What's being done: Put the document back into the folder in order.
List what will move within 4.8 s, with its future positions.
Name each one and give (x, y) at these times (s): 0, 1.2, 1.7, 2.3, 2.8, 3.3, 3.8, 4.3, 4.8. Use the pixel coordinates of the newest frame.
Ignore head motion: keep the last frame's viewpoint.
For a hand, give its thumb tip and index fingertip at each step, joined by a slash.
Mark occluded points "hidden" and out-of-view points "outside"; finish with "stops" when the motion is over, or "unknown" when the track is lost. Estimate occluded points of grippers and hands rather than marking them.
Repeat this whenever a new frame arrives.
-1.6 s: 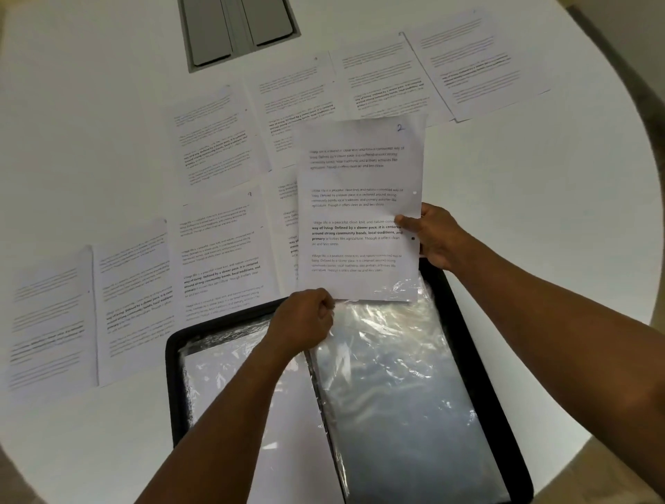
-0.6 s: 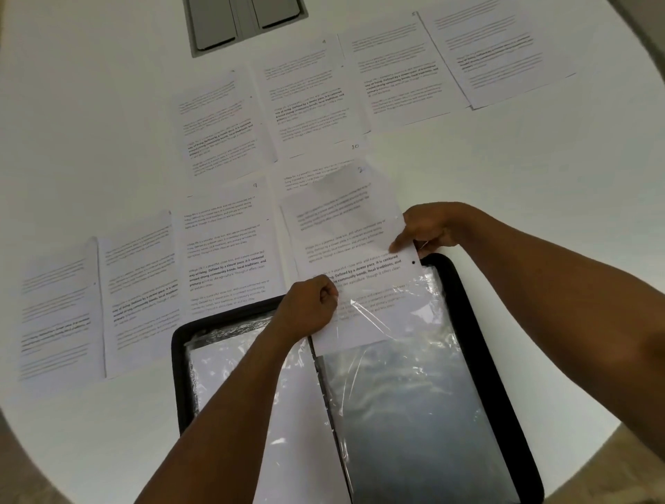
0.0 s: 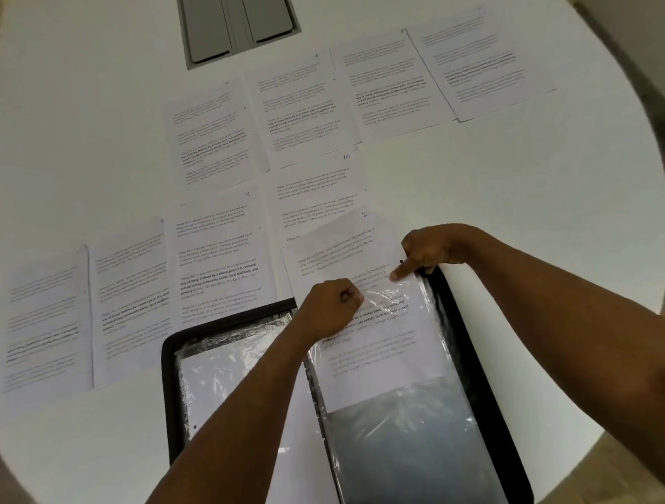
printed sheet numbered 2: (364, 310) (396, 383) (396, 381) (301, 414) (266, 404) (277, 403) (267, 380) stops
clear plastic sleeve: (400, 395) (398, 393) (399, 390) (303, 420) (270, 413) (280, 413) (269, 376) stops
left hand: (360, 293)/(358, 300) (355, 294)/(354, 301) (357, 308)/(345, 286) (284, 406)/(263, 362) (176, 436)/(177, 422) (264, 417)/(239, 376) (227, 309)/(213, 296) (199, 172)/(173, 173) (196, 171)/(169, 166)
right hand: (388, 277)/(407, 276) (377, 255)/(389, 271) (410, 337)/(434, 349) (268, 369)/(255, 366) (261, 427)/(257, 377) (280, 436)/(269, 374) (260, 312)/(269, 289) (250, 159)/(264, 141) (251, 149)/(261, 131)

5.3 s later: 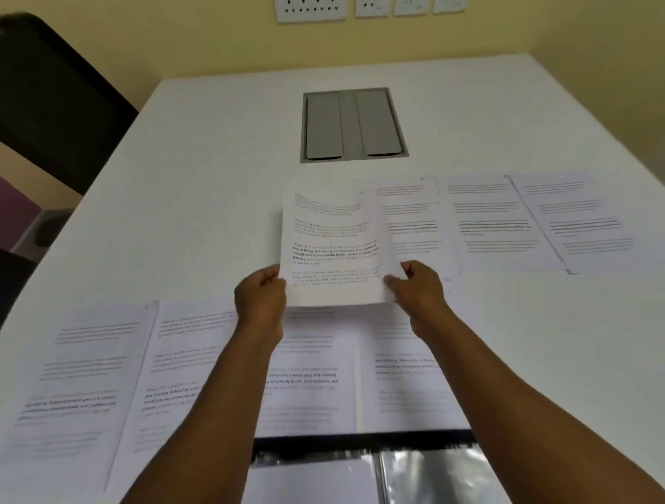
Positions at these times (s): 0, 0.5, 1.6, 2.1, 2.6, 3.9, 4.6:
printed sheet numbered 3: (335, 247) (410, 376) (629, 469) (607, 394) (569, 338) (475, 312) (451, 354)
clear plastic sleeve: (442, 478) (442, 478) (442, 478) outside outside outside outside
left hand: (283, 284)/(283, 264) (323, 457)/(329, 432) outside/(424, 485) (452, 503)/(453, 503) outside/(457, 494) (469, 497)/(479, 465) (434, 468)/(439, 471)
right hand: (387, 275)/(390, 270) (496, 464)/(485, 441) outside outside (649, 381)/(640, 366) (515, 359)/(519, 343) (506, 382)/(495, 357)

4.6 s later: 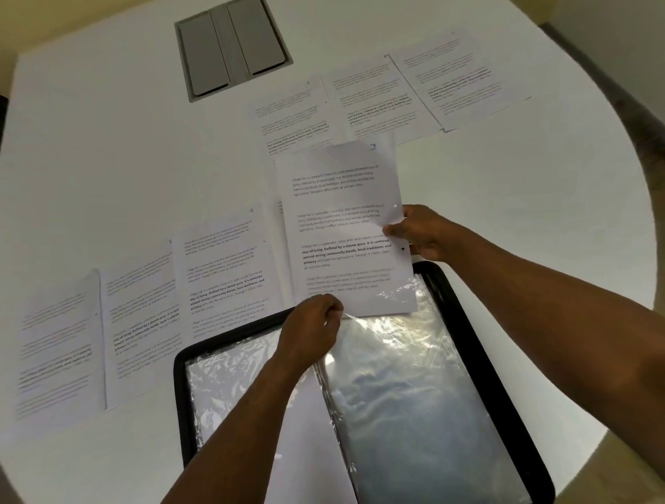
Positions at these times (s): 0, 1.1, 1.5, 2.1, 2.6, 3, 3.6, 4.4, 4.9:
printed sheet numbered 3: (345, 229) (357, 283) (367, 309) (392, 369) (406, 391) (401, 380) (390, 360) (301, 370) (310, 380)
clear plastic sleeve: (418, 405) (416, 408) (416, 406) (413, 404) (410, 400) (405, 388) (394, 373) (304, 380) (314, 388)
left hand: (336, 310)/(341, 311) (358, 306)/(358, 311) (356, 303)/(357, 308) (355, 303)/(356, 306) (353, 302)/(354, 305) (350, 306)/(351, 310) (348, 335)/(308, 295) (204, 448)/(212, 435) (275, 422)/(251, 386)
right hand: (384, 233)/(379, 219) (396, 268)/(387, 261) (379, 261)/(394, 258) (375, 272)/(392, 273) (375, 267)/(393, 287) (405, 303)/(425, 299) (387, 344)/(389, 361) (255, 433)/(265, 402) (302, 454)/(288, 395)

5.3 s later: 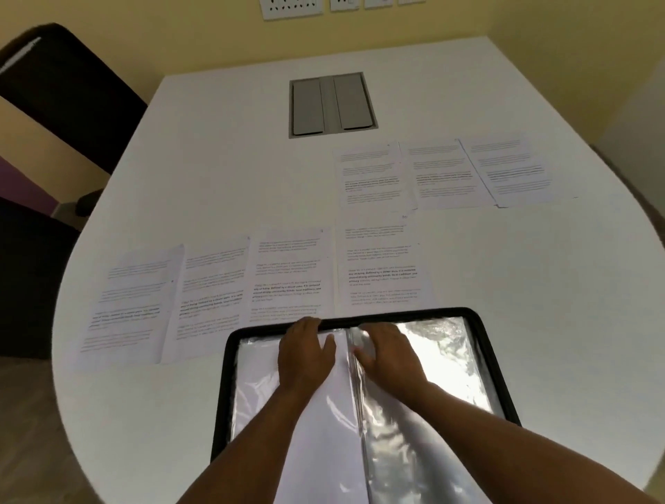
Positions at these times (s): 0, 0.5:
left hand: (332, 336)/(320, 324) (356, 220)/(338, 212)
right hand: (351, 344)/(357, 328) (406, 215)/(417, 209)

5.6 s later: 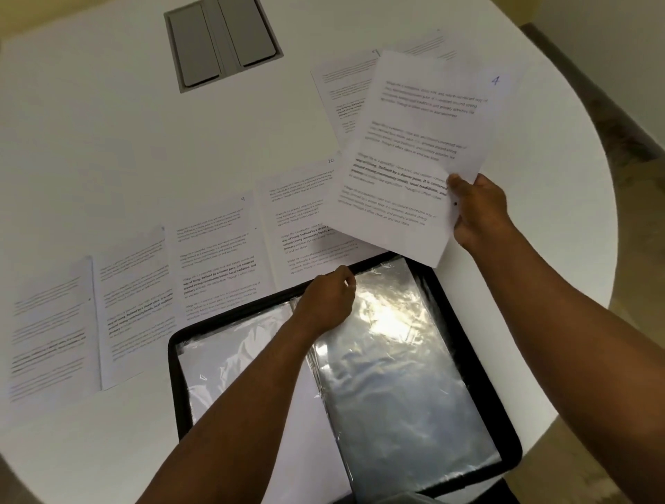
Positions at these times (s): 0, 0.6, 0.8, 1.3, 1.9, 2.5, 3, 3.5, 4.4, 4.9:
printed sheet numbered 4: (414, 156) (336, 178) (339, 193) (331, 217) (335, 228) (347, 271) (374, 339) (385, 362) (389, 376) (277, 443)
clear plastic sleeve: (400, 376) (401, 378) (399, 376) (401, 381) (402, 382) (400, 376) (395, 375) (392, 378) (394, 381) (279, 449)
left hand: (349, 282)/(353, 284) (359, 287)/(363, 270) (360, 291)/(356, 274) (316, 299)/(319, 298) (322, 284)/(326, 286) (341, 287)/(339, 294) (336, 286)/(334, 293) (336, 285)/(335, 291) (328, 297)/(316, 277) (265, 348)/(262, 335)
right hand: (446, 179)/(448, 169) (366, 200)/(368, 191) (375, 204)/(374, 194) (371, 222)/(366, 212) (369, 226)/(362, 217) (358, 243)/(370, 244) (374, 266)/(377, 258) (370, 264)/(367, 268) (395, 316)/(415, 323) (263, 356)/(248, 355)

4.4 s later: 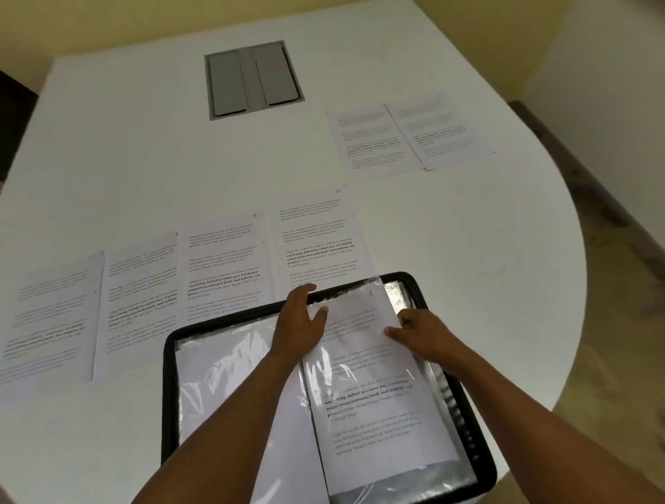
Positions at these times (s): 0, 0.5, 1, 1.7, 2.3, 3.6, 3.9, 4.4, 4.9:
printed sheet numbered 4: (376, 385) (283, 408) (247, 419) (263, 414) (239, 394) stops
printed sheet numbered 5: (372, 139) (372, 139) (372, 139) (372, 139) (372, 139) (374, 142) (368, 137) (352, 201) (366, 282)
clear plastic sleeve: (379, 395) (280, 421) (249, 434) (265, 425) (240, 397) stops
left hand: (325, 307)/(317, 289) (269, 335)/(265, 330) (206, 373)/(211, 370) (240, 384)/(227, 375) (328, 283)/(317, 272) (360, 158)/(348, 156) (343, 158)/(346, 157) (313, 227)/(312, 225) (302, 323)/(309, 325)
right hand: (386, 330)/(403, 337) (265, 345)/(251, 345) (213, 384)/(217, 387) (277, 412)/(271, 370) (353, 286)/(359, 275) (384, 168)/(401, 153) (385, 171)/(398, 165) (393, 221)/(399, 215) (400, 271)/(400, 267)

